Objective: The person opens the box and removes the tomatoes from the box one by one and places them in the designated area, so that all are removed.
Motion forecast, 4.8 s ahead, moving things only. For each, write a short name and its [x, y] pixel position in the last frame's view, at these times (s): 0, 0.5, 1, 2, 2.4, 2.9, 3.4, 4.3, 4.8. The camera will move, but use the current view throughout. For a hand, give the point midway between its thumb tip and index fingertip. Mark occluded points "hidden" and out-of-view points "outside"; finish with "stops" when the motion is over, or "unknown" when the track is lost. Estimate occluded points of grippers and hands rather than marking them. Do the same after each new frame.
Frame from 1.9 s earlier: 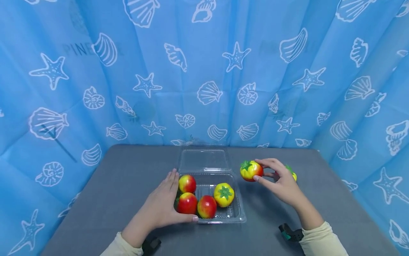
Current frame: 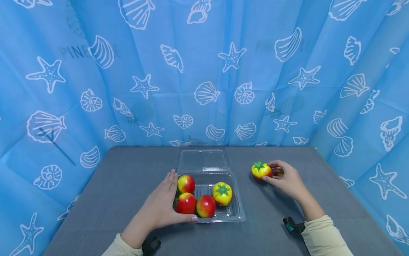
yellow-red tomato: [261, 171] [260, 173] [261, 174] [266, 178] stops
right hand: [269, 171] [268, 173] [268, 173] [270, 172] [270, 172] [269, 170] [261, 172] [236, 184] [232, 189]

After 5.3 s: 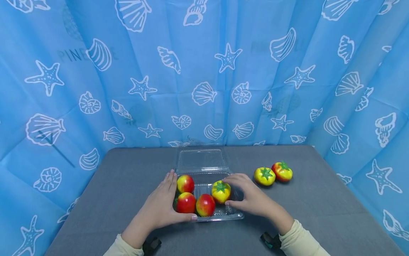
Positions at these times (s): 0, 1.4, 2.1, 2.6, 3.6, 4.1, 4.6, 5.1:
yellow-red tomato: [221, 191] [223, 188] [230, 179] [237, 174] [242, 175] [241, 179] stops
right hand: [227, 191] [228, 189] [236, 180] [244, 174] [248, 175] [247, 179] stops

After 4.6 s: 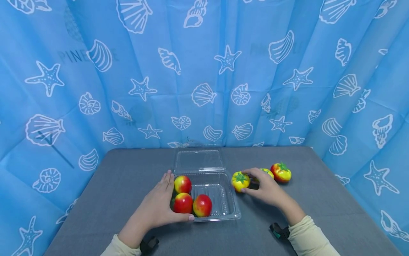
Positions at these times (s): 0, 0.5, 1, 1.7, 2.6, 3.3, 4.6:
right hand: [245, 181] [247, 181] [248, 181] [247, 179] [226, 193] [217, 200] [210, 204]

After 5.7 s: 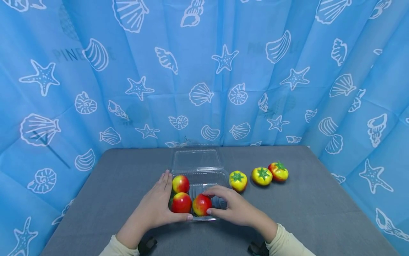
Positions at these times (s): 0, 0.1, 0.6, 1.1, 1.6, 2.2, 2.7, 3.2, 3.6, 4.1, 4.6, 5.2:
yellow-red tomato: [202, 205] [202, 205] [203, 204] [209, 200] [231, 192] [244, 189] [244, 193] [245, 203] [245, 204] [248, 208] [250, 208] [248, 204]
right hand: [208, 203] [208, 203] [209, 202] [217, 197] [241, 188] [255, 185] [254, 188] [254, 193] [253, 195] [249, 201] [252, 202] [254, 201]

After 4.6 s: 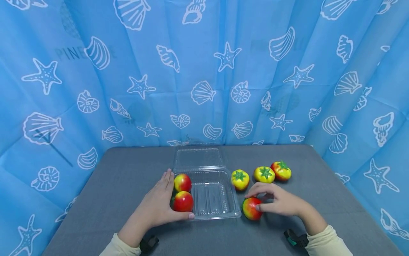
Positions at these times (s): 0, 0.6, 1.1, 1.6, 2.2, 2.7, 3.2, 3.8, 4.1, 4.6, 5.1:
right hand: [254, 201] [256, 201] [257, 202] [255, 203] [256, 201] [255, 201] [253, 192] [223, 194] [205, 200] [195, 201] [191, 202]

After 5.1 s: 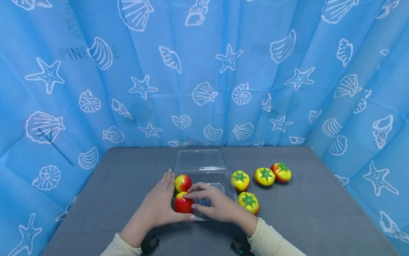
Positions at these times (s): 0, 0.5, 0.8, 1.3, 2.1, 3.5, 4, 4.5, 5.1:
yellow-red tomato: [183, 203] [188, 203] [189, 203] [190, 203] [201, 198] [258, 184] [269, 186] [267, 190] [266, 193]
right hand: [192, 202] [196, 203] [195, 202] [195, 201] [208, 197] [268, 183] [278, 186] [277, 189] [276, 192]

